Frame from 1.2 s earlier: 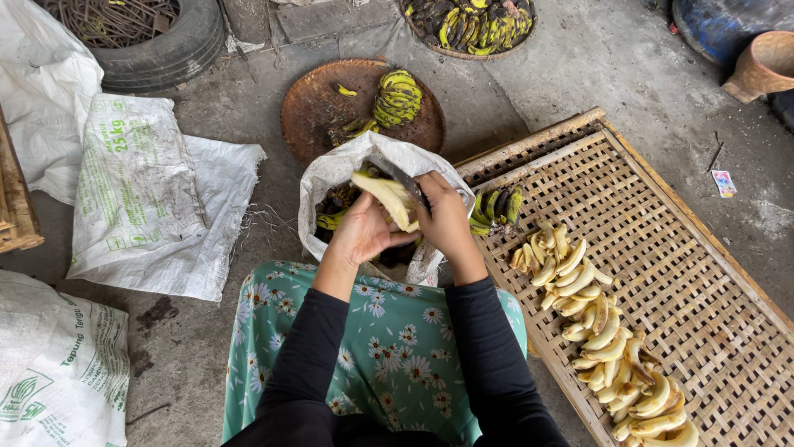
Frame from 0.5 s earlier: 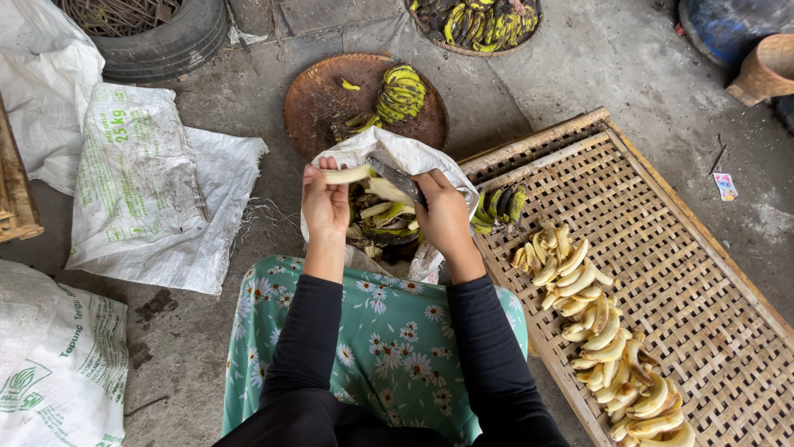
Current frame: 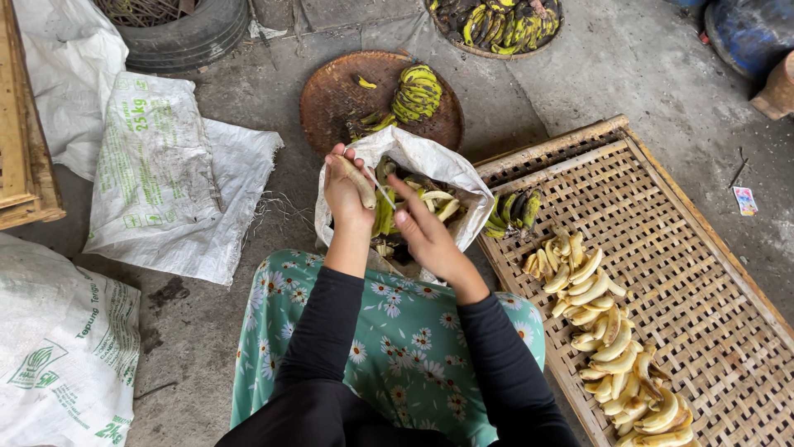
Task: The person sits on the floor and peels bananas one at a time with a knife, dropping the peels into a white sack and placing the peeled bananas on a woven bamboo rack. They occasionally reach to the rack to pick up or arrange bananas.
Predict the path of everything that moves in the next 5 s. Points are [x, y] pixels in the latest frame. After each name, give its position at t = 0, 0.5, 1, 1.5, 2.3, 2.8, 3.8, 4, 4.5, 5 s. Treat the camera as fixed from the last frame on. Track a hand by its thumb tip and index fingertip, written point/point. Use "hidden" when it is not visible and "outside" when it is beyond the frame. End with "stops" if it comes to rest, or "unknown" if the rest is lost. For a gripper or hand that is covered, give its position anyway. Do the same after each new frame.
knife with dark metal handle: [387, 199] [372, 213] [372, 212] [370, 211] [377, 198] [422, 192] [682, 341] [675, 331] [665, 299] [580, 245]
pale peeled banana: [357, 180] [351, 172] [348, 170] [348, 170] [387, 199] [409, 204] hidden hidden hidden hidden
small green banana: [494, 230] [494, 230] [494, 230] [494, 230] [494, 230] [494, 230] [494, 230] [497, 238] [506, 257] [494, 260]
left hand: [325, 157]/[340, 145] [318, 148]/[337, 137] [310, 144]/[329, 132] [308, 145]/[325, 131] [356, 168]/[375, 157] [397, 172]/[413, 158] [540, 260]/[529, 218] [481, 244]/[481, 222] [499, 231]/[501, 251] [496, 239]/[492, 245]
right hand: [397, 215]/[394, 183] [384, 230]/[376, 192] [387, 231]/[377, 193] [386, 230]/[377, 193] [398, 220]/[391, 184] [425, 213]/[428, 173] [726, 362]/[706, 324] [719, 352]/[700, 315] [708, 310]/[684, 276] [592, 242]/[563, 254]

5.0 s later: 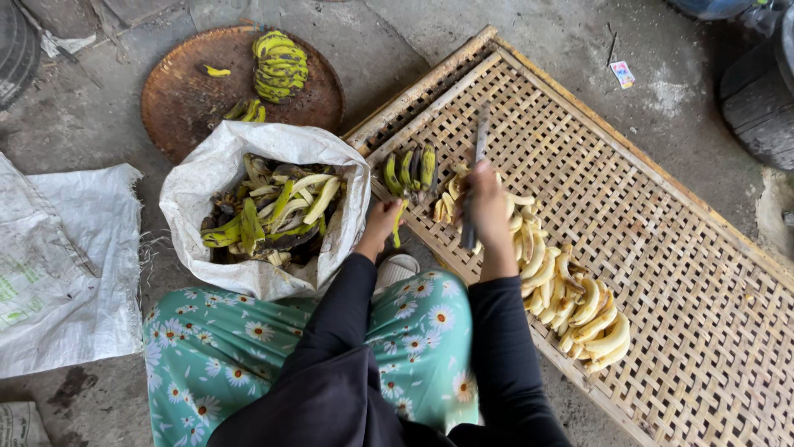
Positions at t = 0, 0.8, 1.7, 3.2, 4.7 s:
knife with dark metal handle: [476, 174] [405, 210] [265, 201] [316, 108] [297, 155]
small green banana: [397, 221] [394, 227] [274, 185] [259, 222] [246, 194]
left hand: [403, 193]/[404, 200] [395, 203]/[408, 212] [275, 182]/[289, 173] [272, 227]/[269, 195] [247, 184]/[256, 173]
right hand: [485, 167]/[466, 188] [428, 232]/[430, 227] [283, 220]/[266, 150] [318, 121]/[324, 135] [277, 179]/[275, 181]

